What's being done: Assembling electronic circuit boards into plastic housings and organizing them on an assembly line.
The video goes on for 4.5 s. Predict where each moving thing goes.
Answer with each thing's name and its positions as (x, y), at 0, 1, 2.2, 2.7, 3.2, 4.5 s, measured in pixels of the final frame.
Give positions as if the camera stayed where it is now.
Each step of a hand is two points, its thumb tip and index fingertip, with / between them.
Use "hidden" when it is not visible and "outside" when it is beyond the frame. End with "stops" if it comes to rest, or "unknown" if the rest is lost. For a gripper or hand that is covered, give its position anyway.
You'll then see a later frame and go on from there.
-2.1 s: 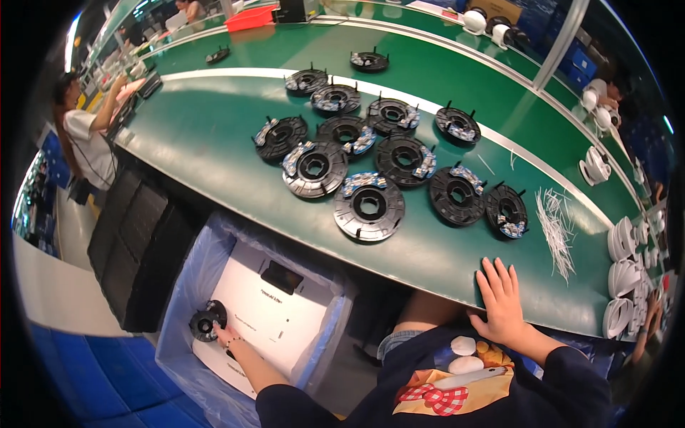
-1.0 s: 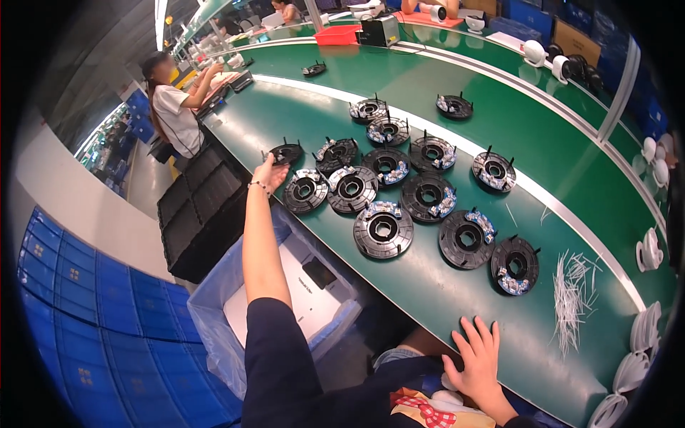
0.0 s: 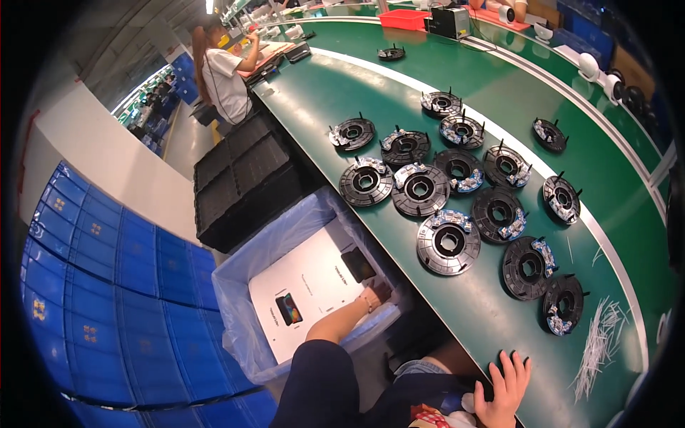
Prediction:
black disc with circuit board: (549, 135) (549, 135) (549, 135) (549, 135) (549, 135) (592, 185)
left hand: (384, 298)/(387, 292) (359, 293)/(362, 291) (450, 427)/outside (523, 399)/(551, 402) (524, 377)/(557, 361) (604, 182)/(606, 175)

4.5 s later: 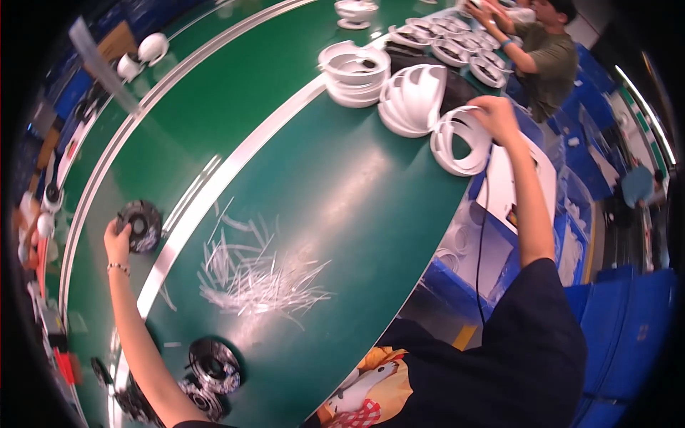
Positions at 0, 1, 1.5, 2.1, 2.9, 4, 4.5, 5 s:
black disc with circuit board: (139, 226) (172, 344) (202, 339) (201, 378) (204, 401) (120, 271) (137, 269) (137, 269)
white plastic housing ring: (462, 137) (331, 215) (202, 342) (205, 375) (206, 400) (123, 271) (137, 270) (137, 270)
black disc with circuit board: (215, 365) (215, 365) (215, 365) (215, 365) (215, 365) (215, 365) (221, 358) (196, 327)
white plastic housing ring: (460, 146) (460, 146) (460, 146) (460, 146) (460, 146) (460, 146) (460, 146) (462, 128)
left hand: (128, 225)/(124, 217) (186, 358)/(156, 343) (241, 358)/(190, 327) (179, 359)/(183, 335) (174, 373)/(196, 343) (179, 353)/(151, 345) (203, 353)/(185, 340) (180, 343)/(173, 325)
right hand: (472, 112)/(471, 105) (351, 245)/(327, 168) (243, 358)/(189, 281) (258, 386)/(174, 342) (272, 382)/(185, 362) (148, 236)/(133, 237) (281, 158)/(251, 153) (449, 143)/(459, 148)

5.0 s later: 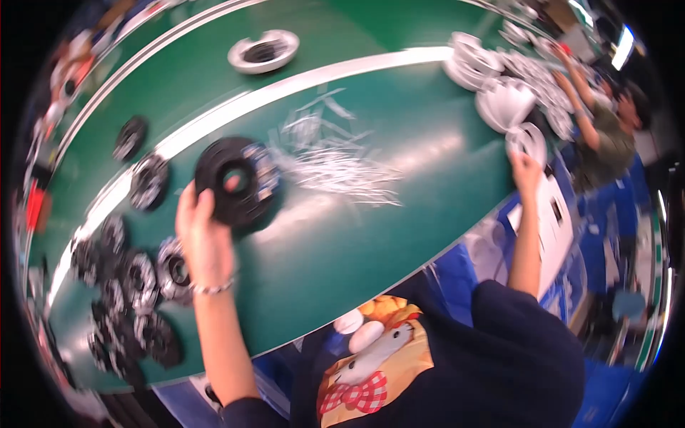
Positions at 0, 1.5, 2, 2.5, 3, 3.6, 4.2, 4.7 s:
black disc with circuit board: (236, 181) (173, 192) (216, 208) (204, 231) (210, 238) (205, 227) (284, 37) (365, 30)
white plastic housing ring: (526, 144) (282, 250) (237, 188) (221, 219) (204, 242) (200, 229) (285, 39) (365, 31)
black disc with circuit board: (131, 138) (131, 138) (131, 138) (131, 138) (131, 138) (131, 138) (131, 138) (234, 54)
left hand: (202, 193)/(202, 173) (212, 198)/(194, 173) (182, 207)/(253, 165) (203, 199)/(234, 176) (177, 206)/(241, 171) (193, 215)/(218, 183) (192, 197)/(236, 171) (186, 202)/(234, 167)
right hand: (512, 149)/(516, 159) (323, 283)/(268, 200) (268, 242)/(286, 125) (275, 256)/(256, 136) (289, 264)/(222, 172) (272, 266)/(224, 174) (317, 57)/(310, 45) (273, 73)/(268, 67)

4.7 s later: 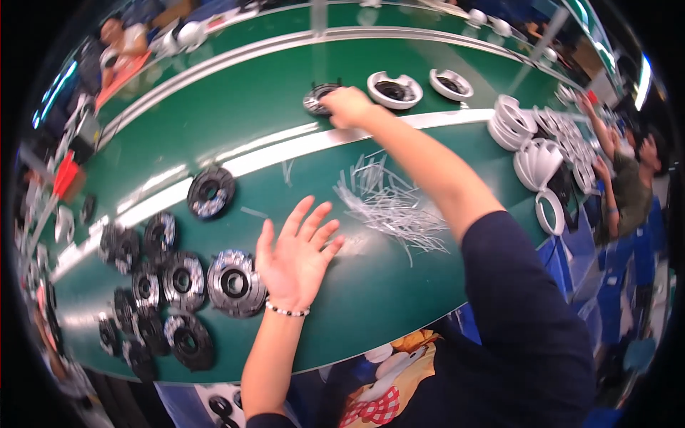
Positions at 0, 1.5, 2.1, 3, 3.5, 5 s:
black disc with circuit board: (324, 100) (328, 250) (328, 226) (328, 255) (333, 255) (347, 94)
white plastic housing ring: (549, 212) (522, 209) (511, 200) (330, 256) (330, 256) (347, 95)
left hand: (262, 221)/(309, 199) (291, 240)/(313, 227) (303, 231)/(303, 204) (276, 231)/(315, 216) (260, 236)/(320, 216) (361, 259)/(378, 245)
right hand: (336, 117)/(331, 111) (505, 214)/(515, 216) (497, 216)/(529, 173) (333, 305)/(332, 212) (345, 305)/(314, 215) (239, 275)/(240, 247)

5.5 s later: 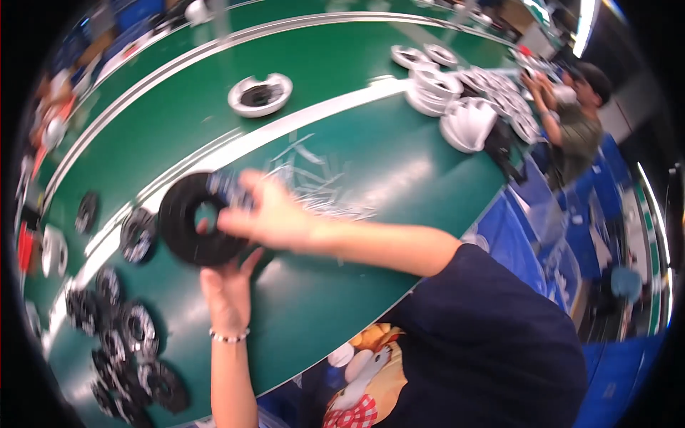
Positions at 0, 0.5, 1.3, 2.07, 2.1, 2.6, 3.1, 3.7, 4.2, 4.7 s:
black disc with circuit board: (205, 218) (237, 252) (221, 254) (241, 259) (240, 265) (244, 267) (240, 273) (236, 275) (229, 276) (236, 277)
white plastic housing ring: (475, 124) (483, 126) (420, 177) (257, 253) (256, 260) (256, 252) (240, 257) (244, 270) (234, 273) (240, 273)
left hand: (200, 275)/(217, 225) (222, 260)/(232, 241) (206, 249)/(217, 229) (258, 285)/(244, 251) (265, 296)/(253, 256) (201, 251)/(232, 221) (194, 257)/(230, 234) (198, 256)/(234, 229) (182, 270)/(226, 236) (208, 271)/(234, 233)
right hand: (222, 221)/(223, 201) (489, 126)/(501, 130) (410, 190)/(426, 149) (262, 312)/(284, 188) (266, 317)/(279, 190) (263, 304)/(288, 174) (260, 308)/(259, 178) (261, 314)/(243, 211) (249, 315)/(225, 219) (253, 308)/(246, 211)

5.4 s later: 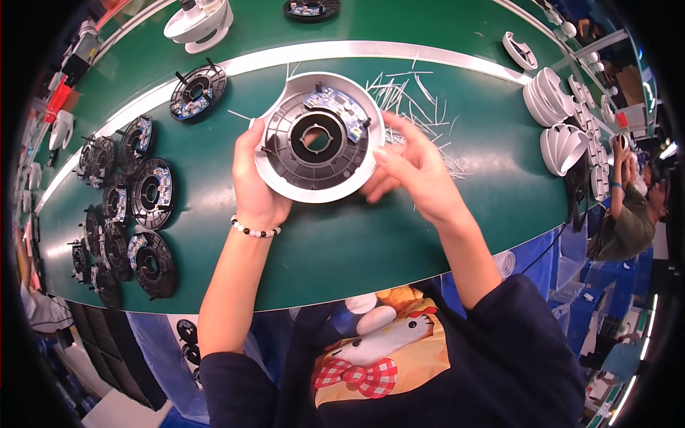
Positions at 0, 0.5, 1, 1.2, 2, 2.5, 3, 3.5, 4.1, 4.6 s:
black disc with circuit board: (317, 138) (329, 137) (442, 9) (456, 18) (491, 29) stops
white plastic housing ring: (319, 138) (330, 136) (442, 10) (455, 19) (491, 30) stops
black disc with circuit board: (311, 9) (311, 9) (311, 9) (311, 9) (310, 35) (282, 151) (284, 137) (250, 133) (227, 133) (296, 141)
white plastic housing ring: (568, 149) (568, 149) (568, 149) (568, 149) (568, 149) (568, 149) (587, 124) (346, 202) (364, 135) (312, 143)
left hand: (252, 119)/(297, 105) (263, 122)/(306, 112) (266, 124)/(301, 106) (284, 123)/(315, 110) (245, 117)/(309, 116) (221, 122)/(295, 94) (224, 118)/(291, 86) (191, 121)/(263, 73) (182, 141)/(217, 78) (221, 122)/(308, 99)
right hand: (372, 153)/(376, 122) (377, 158)/(356, 149) (448, 24)/(437, 27) (464, 29)/(460, 40) (355, 75)/(332, 45) (525, 101)/(539, 86) (571, 127)/(569, 132) (323, 259)/(326, 221) (357, 190)/(389, 73) (303, 208)/(348, 80)

